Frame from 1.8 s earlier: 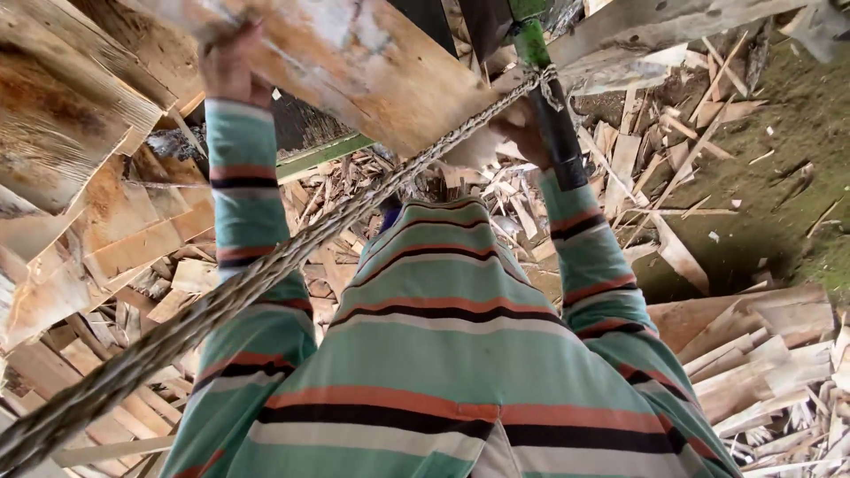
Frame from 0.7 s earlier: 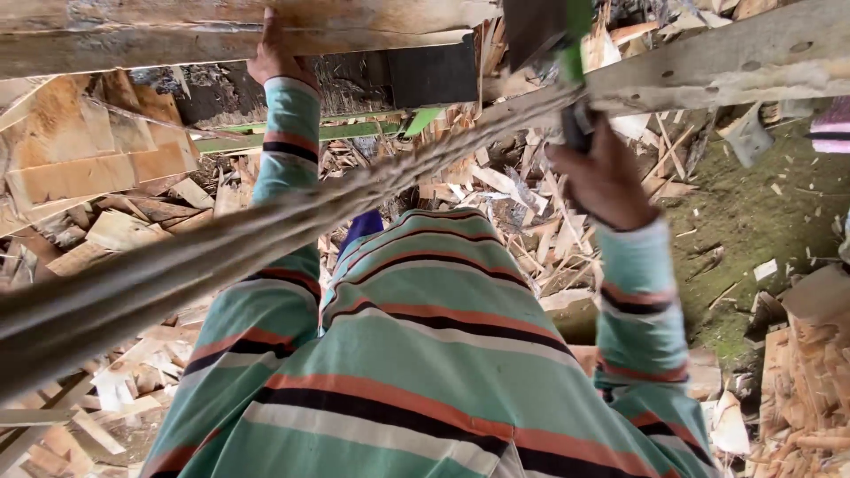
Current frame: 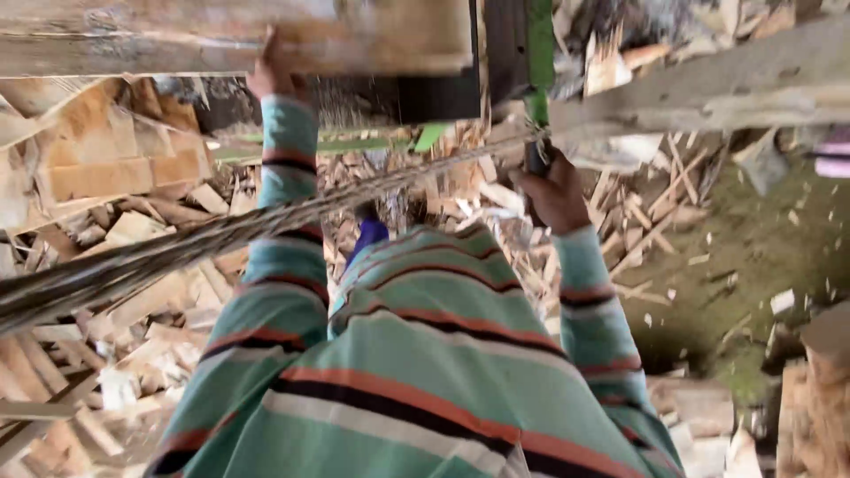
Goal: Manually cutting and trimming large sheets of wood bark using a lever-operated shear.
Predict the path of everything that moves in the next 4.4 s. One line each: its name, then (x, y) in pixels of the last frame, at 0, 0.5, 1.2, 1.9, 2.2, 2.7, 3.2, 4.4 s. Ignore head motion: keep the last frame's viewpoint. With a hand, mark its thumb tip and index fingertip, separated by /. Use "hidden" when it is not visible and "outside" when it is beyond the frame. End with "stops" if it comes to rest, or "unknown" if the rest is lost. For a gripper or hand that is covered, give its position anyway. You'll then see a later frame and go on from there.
green shear lever with dark blade: (521, 46) outside stops
long tan veneer strip: (232, 36) (312, 136) (237, 109) hidden hidden hidden hidden hidden
left hand: (268, 34)/(274, 45) (316, 164)/(307, 156) (276, 196)/(267, 185) unknown
right hand: (514, 164)/(528, 163) (462, 201)/(463, 186) (417, 217)/(413, 205) outside (52, 364)/(55, 335) (310, 260)/(305, 256) (324, 261)/(324, 256) (96, 30)/(104, 32)

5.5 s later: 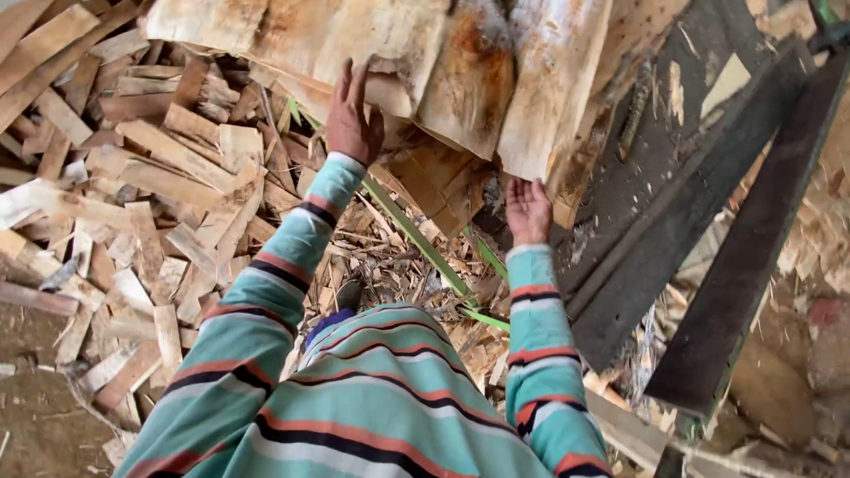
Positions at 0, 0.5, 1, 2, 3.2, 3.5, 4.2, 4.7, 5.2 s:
long veneer sheet with gray bark patch: (359, 37) (359, 37) (337, 58) (302, 51) (353, 38) (404, 40) (372, 19) outside (445, 97)
small pointed veneer piece with knot: hidden hidden hidden hidden hidden hidden hidden (549, 199) (538, 267)
pale veneer sheet with white streaks: (551, 80) (561, 91) (546, 86) (592, 170) stops
left hand: (380, 116)/(366, 64) (448, 160)/(450, 91) (407, 150)/(393, 96) (203, 85)/(242, 89) (265, 98)/(232, 96) (369, 115)/(367, 102) (360, 26)/(365, 20) outside (389, 183)/(386, 199)
right hand: (540, 175)/(533, 170) (551, 155)/(545, 157) (522, 198)/(519, 194) (419, 231)/(413, 228) (386, 117)/(399, 77) (421, 145)/(450, 104) (464, 170)/(482, 130) (557, 235)/(550, 236) (542, 313)/(541, 308)

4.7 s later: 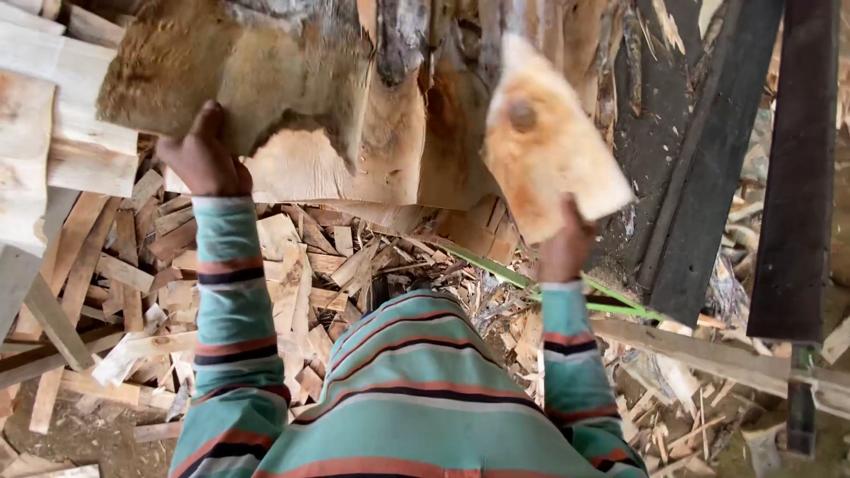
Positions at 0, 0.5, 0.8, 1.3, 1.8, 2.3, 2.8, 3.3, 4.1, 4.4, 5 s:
green shear lever with dark blade: (797, 173) (797, 173) (797, 173) (797, 173) (797, 173) (797, 173) (797, 173) outside outside outside outside
long veneer sheet with gray bark patch: (246, 66) (405, 123) (426, 170) (427, 176) (442, 161) (463, 162) (716, 217) (705, 214) (737, 213) (722, 210) (740, 207)
small pointed veneer piece with knot: (551, 143) (572, 212) (589, 200) (614, 199) (599, 105) stops
left hand: (214, 103)/(200, 94) (372, 226)/(377, 240) (419, 282)/(425, 280) (403, 327)/(407, 324) (386, 346)/(419, 318) (432, 350)/(428, 323) (595, 320)/(599, 314) (599, 291)/(604, 283) (669, 254)/(672, 241) (658, 256)/(660, 245) (670, 259)/(668, 220)
right hand: (562, 194)/(557, 196) (585, 265)/(583, 260) (607, 278)/(606, 269) (636, 279)/(628, 272) (524, 285)/(510, 262) (573, 330)/(559, 303) (718, 361)/(708, 357) outside/(825, 392) (842, 400)/(847, 396) (720, 367)/(729, 363) (824, 391)/(831, 390)

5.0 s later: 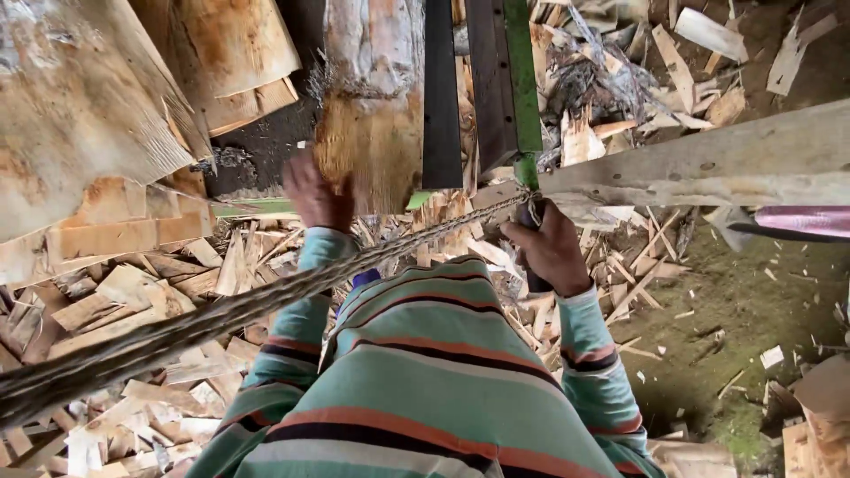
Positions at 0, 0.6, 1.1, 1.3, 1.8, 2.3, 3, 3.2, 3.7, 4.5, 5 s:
green shear lever with dark blade: (505, 86) (504, 69) (510, 75) (504, 85) (488, 82) (472, 75) (428, 73) (396, 70) (398, 52) (421, 48) (434, 37)
long veneer sheet with gray bark patch: (375, 80) (367, 53) (399, 81) (416, 82) (420, 85) stops
left hand: (355, 170)/(309, 140) (404, 132)/(394, 110) (343, 137)/(341, 114) (373, 155)/(367, 132) (387, 135)/(369, 94) (393, 131)/(372, 91) (391, 121)/(372, 82) (388, 119)/(370, 79) (386, 114)/(366, 75) stops
right hand: (503, 229)/(520, 221) (497, 232)/(516, 228) (499, 231)/(514, 229) (499, 229)/(512, 227) (501, 235)/(516, 211) (504, 232)/(515, 213) (501, 230)/(518, 200) (499, 228)/(517, 198) (498, 224)/(513, 192) (498, 218)/(510, 199) (506, 228)/(515, 210)

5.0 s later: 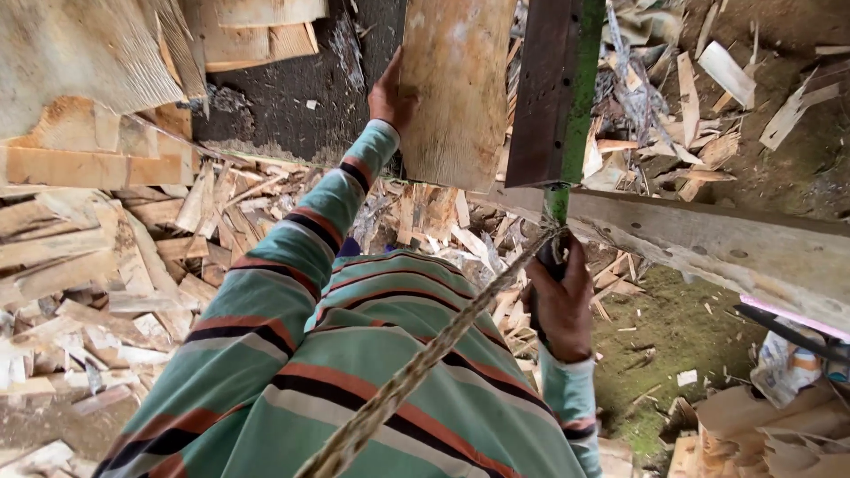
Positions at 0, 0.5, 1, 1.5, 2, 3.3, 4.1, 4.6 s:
green shear lever with dark blade: (555, 93) (517, 94) (544, 78) (552, 90) (548, 84) (540, 140) (547, 113) (560, 64)
long veneer sheet with gray bark patch: (456, 82) (439, 77) (430, 56) (301, 60) (126, 49) (272, 26) (232, 10) (352, 80)
left hand: (410, 97)/(397, 48) (401, 92)/(386, 49) (389, 86)/(394, 73) (243, 89)/(274, 89) (258, 101)/(292, 105) (226, 33)/(216, 18) (220, 39)/(208, 18) (319, 87)/(266, 58)
right hand: (521, 262)/(534, 245) (482, 253)/(498, 252) (508, 256)/(523, 252) (516, 246)/(531, 245) (517, 244)/(532, 248) (526, 259)/(540, 251) (520, 251)/(532, 251) (526, 262)/(537, 267)

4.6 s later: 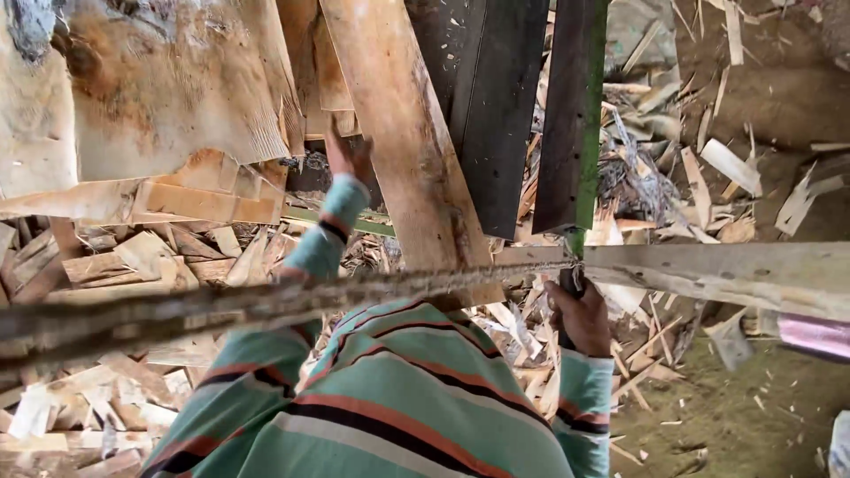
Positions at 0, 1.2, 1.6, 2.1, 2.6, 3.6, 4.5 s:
green shear lever with dark blade: (574, 117) (497, 85) (497, 85) (497, 85) (497, 85) (497, 85) (549, 192)
long veneer sheet with gray bark patch: (398, 133) (324, 110) (15, 252) hidden hidden hidden hidden
small pointed veneer piece with knot: (332, 66) (332, 66) (332, 66) (332, 66) (363, 43) (395, 98) (476, 148)
left hand: (371, 138)/(332, 114) (362, 256)/(357, 239) (59, 312)/(71, 294) (208, 260)/(214, 248) (325, 142)/(343, 136) (354, 156)/(349, 135) (451, 168)/(449, 156)
right hand: (550, 283)/(561, 289) (440, 302)/(440, 294) (188, 271)/(192, 229) (262, 288)/(259, 283) (383, 286)/(381, 277) (516, 312)/(508, 295) (536, 308)/(553, 294)

